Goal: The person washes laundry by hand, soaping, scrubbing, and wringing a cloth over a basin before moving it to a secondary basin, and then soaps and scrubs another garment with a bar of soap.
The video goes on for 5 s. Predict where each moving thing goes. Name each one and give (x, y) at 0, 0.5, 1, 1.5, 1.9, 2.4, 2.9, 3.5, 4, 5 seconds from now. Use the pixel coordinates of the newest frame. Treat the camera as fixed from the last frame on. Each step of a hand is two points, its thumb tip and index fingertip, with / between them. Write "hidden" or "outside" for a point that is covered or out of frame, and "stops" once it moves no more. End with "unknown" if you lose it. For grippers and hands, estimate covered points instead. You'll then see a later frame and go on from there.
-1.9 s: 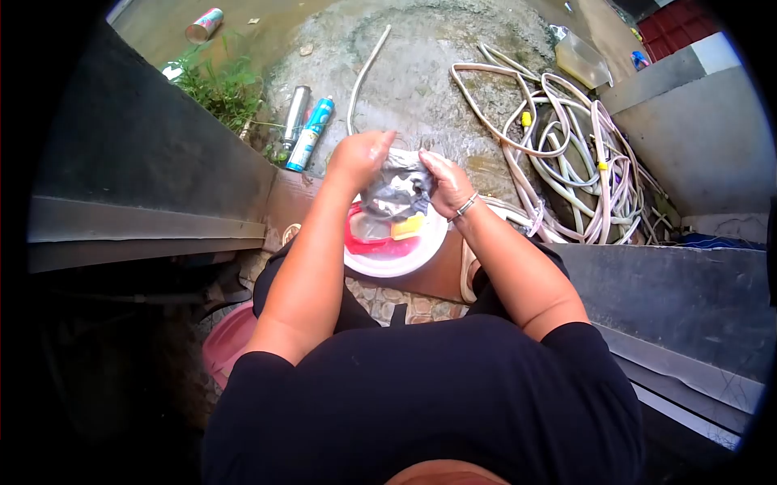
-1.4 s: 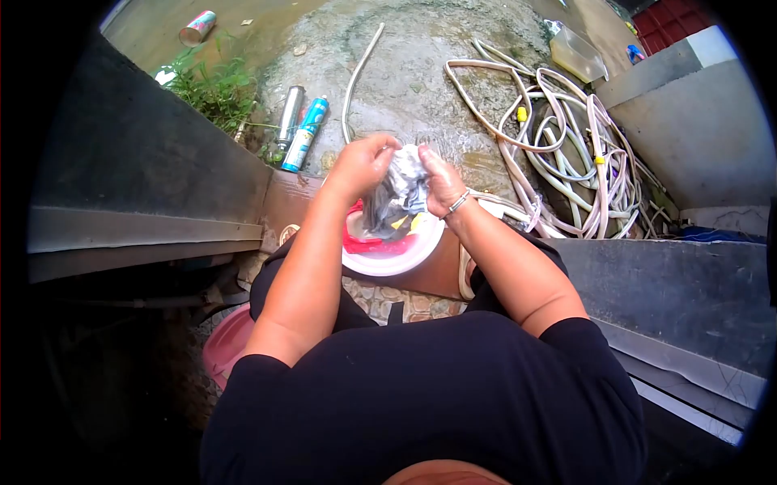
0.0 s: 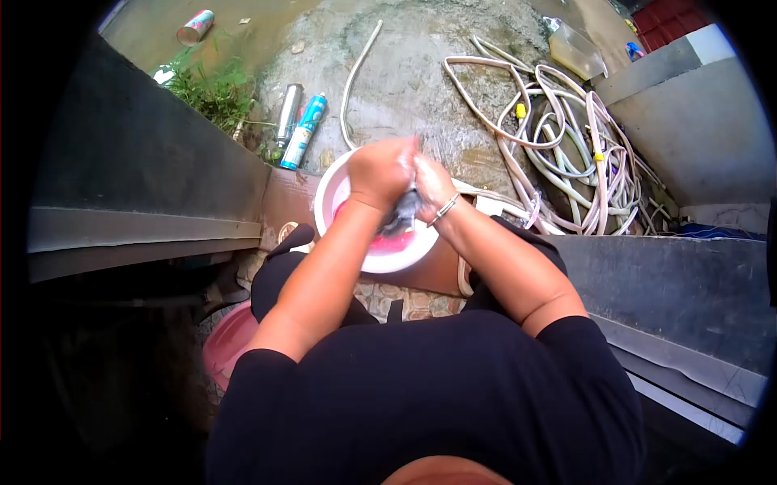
grey and white patterned cloth: (404, 209) (405, 178) (414, 169) (411, 175) (408, 180) (405, 186) (407, 165) (408, 173) (405, 168) (418, 163)
left hand: (419, 149)/(411, 159) (394, 126)/(384, 139) (408, 171)/(399, 159) (444, 181)/(424, 180) (436, 170)/(427, 177) (408, 132)/(396, 140) (400, 163)/(405, 132) (416, 139)/(399, 147) (403, 132)/(393, 128) (428, 160)/(416, 164)
right hand: (406, 145)/(392, 152) (406, 141)/(391, 156) (425, 130)/(413, 141) (418, 140)/(407, 155) (417, 145)/(402, 155) (410, 136)/(392, 145) (424, 131)/(407, 136) (411, 138)/(400, 140) stops

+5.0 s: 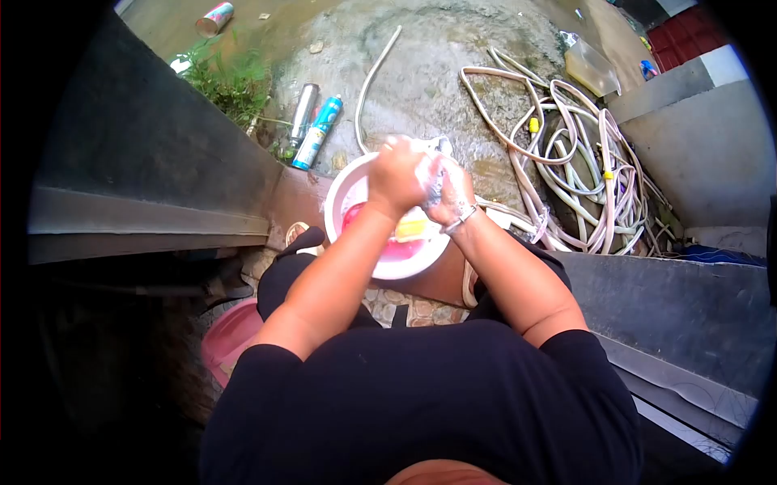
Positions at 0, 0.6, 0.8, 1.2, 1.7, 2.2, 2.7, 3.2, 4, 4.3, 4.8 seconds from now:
grey and white patterned cloth: (433, 173) (426, 179) (435, 173) (427, 173) (355, 143) (210, 339) (222, 398) (214, 385) (224, 383) stops
left hand: (444, 172)/(432, 175) (436, 161)/(423, 163) (444, 170)/(430, 172) (440, 172)/(424, 140) (360, 158)/(350, 141) (223, 320)/(212, 318) (230, 387)/(220, 386) (232, 379)/(220, 378) (243, 327)/(241, 323) (237, 248)/(237, 242) (326, 209)/(322, 198)
right hand: (433, 148)/(418, 146) (430, 155)/(414, 153) (428, 151)/(416, 150) (435, 151)/(420, 147) (432, 186)/(426, 180) (439, 233)/(441, 226) (434, 255)/(437, 250) (427, 259)/(433, 253) (419, 267)/(424, 257) (426, 261)/(430, 256) (420, 242)/(428, 226)

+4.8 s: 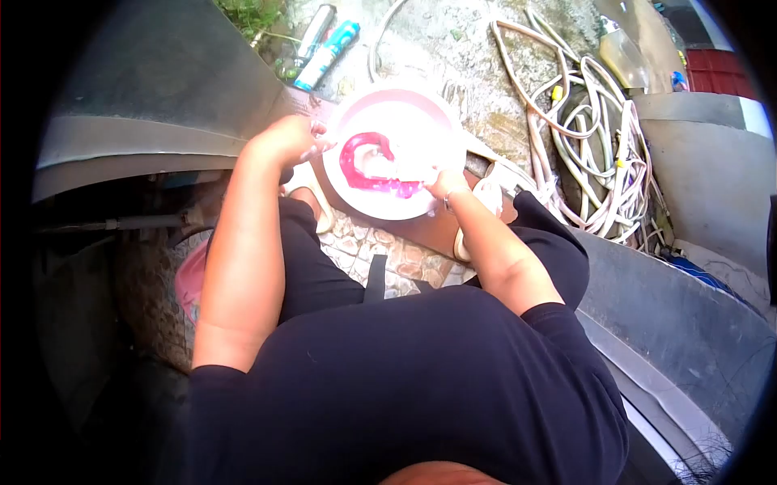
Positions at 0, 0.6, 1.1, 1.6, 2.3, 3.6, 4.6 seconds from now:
off-white garment: (408, 141) (408, 141) (408, 141) (413, 138) (457, 103) (499, 99) (469, 73)
left hand: (333, 132)/(329, 120) (335, 113)/(330, 103) unknown
right hand: (425, 184)/(435, 169) (404, 180)/(409, 177) (371, 147)/(382, 125) (404, 144)/(418, 130) (473, 103)/(458, 89) (513, 83)/(501, 71) (549, 86)/(549, 81)

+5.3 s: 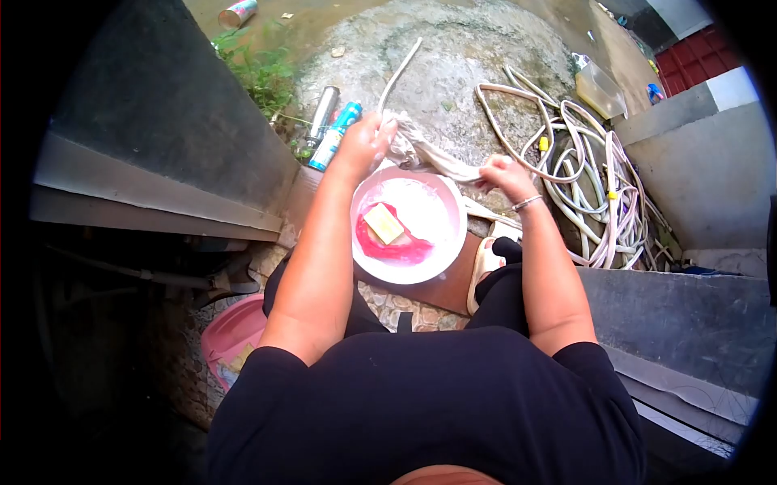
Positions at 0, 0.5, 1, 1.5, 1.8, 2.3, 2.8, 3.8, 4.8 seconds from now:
off-white garment: (422, 149) (425, 161) (446, 170) (448, 171) (445, 178) (438, 176) (437, 183) (442, 177) (451, 167)
left hand: (394, 126)/(390, 129) (435, 140)/(424, 144) (404, 128)/(386, 141) (412, 133)/(399, 141) (424, 143)/(408, 152) (431, 145)/(429, 148) (433, 173)/(427, 164) (430, 152)/(417, 164) (431, 181)/(428, 175)
right hand: (481, 168)/(483, 171) (431, 180)/(432, 176) (490, 146)/(486, 146) (489, 148)/(483, 153) (494, 148)/(488, 149) (474, 162)/(475, 160) (473, 157)/(466, 159) (477, 174)/(477, 176) (491, 148)/(488, 162)

